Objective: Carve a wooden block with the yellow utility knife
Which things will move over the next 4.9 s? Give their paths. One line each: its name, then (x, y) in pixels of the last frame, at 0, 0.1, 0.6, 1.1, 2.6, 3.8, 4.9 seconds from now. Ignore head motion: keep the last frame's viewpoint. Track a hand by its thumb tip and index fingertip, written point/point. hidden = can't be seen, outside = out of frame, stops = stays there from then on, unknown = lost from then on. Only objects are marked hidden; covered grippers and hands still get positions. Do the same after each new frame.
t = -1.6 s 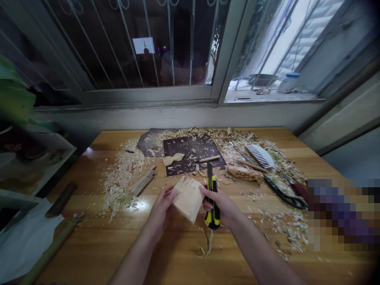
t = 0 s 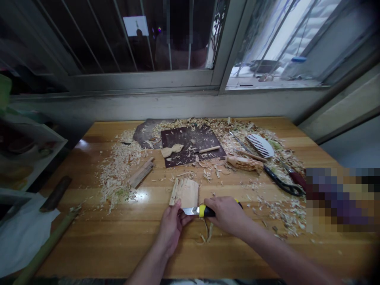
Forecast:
pale wooden block: (185, 195) (185, 195) (184, 195) (188, 201) (178, 193) (178, 196) (177, 196)
yellow and black utility knife: (210, 211) (210, 210) (210, 207) (216, 188) (204, 213) (205, 204) (204, 196)
left hand: (183, 201)/(186, 204) (183, 200)/(186, 203) (182, 202)/(187, 202) (184, 206)/(188, 205) (176, 200)/(178, 203) (175, 203)/(177, 202) (174, 205)/(178, 201)
right hand: (210, 213)/(209, 210) (210, 214)/(208, 211) (210, 208)/(210, 205) (212, 192)/(213, 189) (203, 216)/(202, 211) (206, 210)/(205, 206) (204, 198)/(203, 194)

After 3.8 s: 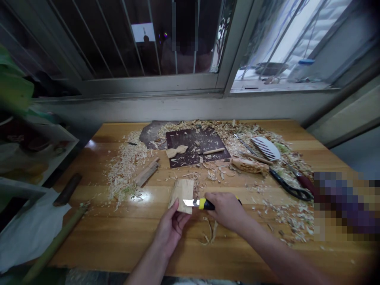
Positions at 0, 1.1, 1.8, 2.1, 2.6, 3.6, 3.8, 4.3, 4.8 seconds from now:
pale wooden block: (182, 196) (181, 196) (180, 197) (178, 191) (178, 189) (179, 192) (184, 201) stops
yellow and black utility knife: (210, 204) (208, 196) (214, 176) (205, 197) (206, 203) (207, 197) (220, 179) (212, 191) (211, 196)
right hand: (210, 210)/(209, 207) (208, 198)/(207, 195) (210, 179)/(212, 178) (205, 198)/(204, 195) (208, 206)/(205, 202) (208, 195)/(207, 192) (215, 182)/(217, 181) (210, 194)/(211, 192) (211, 195)/(211, 193)

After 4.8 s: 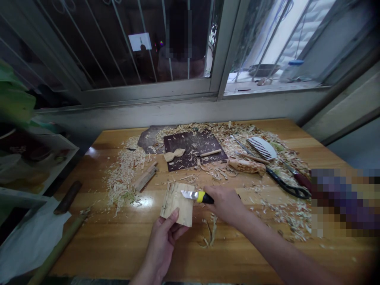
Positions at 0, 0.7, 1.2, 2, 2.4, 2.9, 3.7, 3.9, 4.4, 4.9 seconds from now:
pale wooden block: (178, 204) (178, 203) (179, 206) (171, 206) (174, 203) (174, 197) (176, 196) (177, 195) (176, 198) (176, 195)
yellow and black utility knife: (208, 198) (214, 187) (208, 200) (226, 174) (203, 204) (195, 210) (193, 213) (195, 208) (201, 202) (193, 208)
left hand: (179, 211)/(180, 209) (178, 210)/(179, 208) (182, 213)/(182, 210) (174, 215)/(173, 213) (180, 213)/(176, 210) (181, 215)/(176, 213) (180, 213)/(178, 209) stops
right hand: (208, 197)/(208, 195) (212, 190)/(213, 189) (206, 202)/(206, 199) (221, 178)/(222, 175) (202, 206)/(202, 204) (196, 213)/(193, 208) (194, 214)/(192, 209) (194, 211)/(191, 205) (200, 203)/(200, 200) (194, 208)/(193, 204)

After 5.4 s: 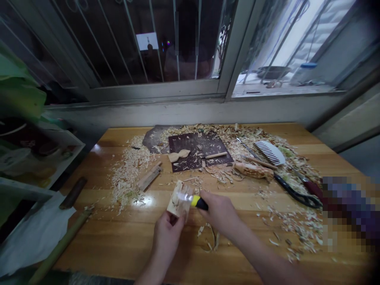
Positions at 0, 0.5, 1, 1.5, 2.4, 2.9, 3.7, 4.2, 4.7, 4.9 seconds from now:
pale wooden block: (179, 200) (180, 202) (178, 202) (178, 201) (178, 199) (176, 207) (186, 194) (185, 172) (182, 182) (182, 179)
yellow and black utility knife: (202, 203) (200, 200) (202, 191) (198, 203) (191, 215) (210, 185) (207, 187) (201, 173) (196, 182) (195, 180)
left hand: (185, 213)/(182, 211) (184, 215)/(184, 217) (180, 216)/(180, 216) (181, 216)/(180, 221) (176, 219)/(177, 222) (176, 221)/(175, 224) (179, 200)/(184, 186) (193, 185)/(169, 163) (181, 196)/(179, 167) (187, 193)/(176, 166)
right hand: (202, 205)/(202, 203) (197, 201)/(198, 199) (201, 194)/(203, 192) (196, 204)/(196, 201) (189, 220)/(190, 216) (205, 188)/(208, 187) (195, 179)/(196, 180) (190, 171)/(196, 171) (185, 188)/(187, 182) (184, 187)/(186, 180)

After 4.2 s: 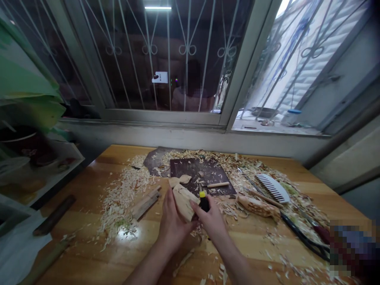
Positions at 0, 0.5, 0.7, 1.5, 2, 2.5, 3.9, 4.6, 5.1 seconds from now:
pale wooden block: (186, 202) (182, 213) (183, 210) (183, 211) (186, 210) (185, 209) (187, 211) stops
yellow and black utility knife: (204, 204) (198, 215) (198, 213) (206, 220) (207, 230) (207, 220) (212, 226) stops
left hand: (194, 218)/(170, 189) (180, 232)/(179, 195) (186, 228)/(176, 193) (181, 227)/(179, 196) (179, 223)/(180, 197) (180, 221)/(179, 197) (183, 225)/(180, 199) (183, 230)/(183, 202) (184, 227)/(183, 201)
right hand: (192, 201)/(198, 201) (187, 222)/(188, 214) (185, 220)/(187, 212) (205, 225)/(203, 222) (206, 234)/(204, 228) (205, 226)/(204, 217) (211, 229)/(208, 223) (214, 231)/(213, 226) (213, 226)/(211, 221)

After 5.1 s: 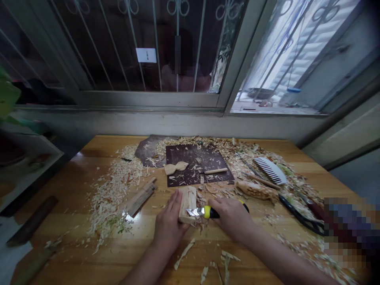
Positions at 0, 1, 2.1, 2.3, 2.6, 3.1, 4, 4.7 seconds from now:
yellow and black utility knife: (215, 212) (216, 205) (216, 204) (217, 204) (217, 211) (217, 208) (216, 205) (218, 199)
right hand: (214, 214)/(211, 209) (215, 209)/(213, 205) (214, 208)/(213, 204) (215, 206)/(213, 201) (215, 209)/(213, 206) (216, 209)/(214, 206) (215, 205)/(214, 202) (212, 205)/(213, 201)

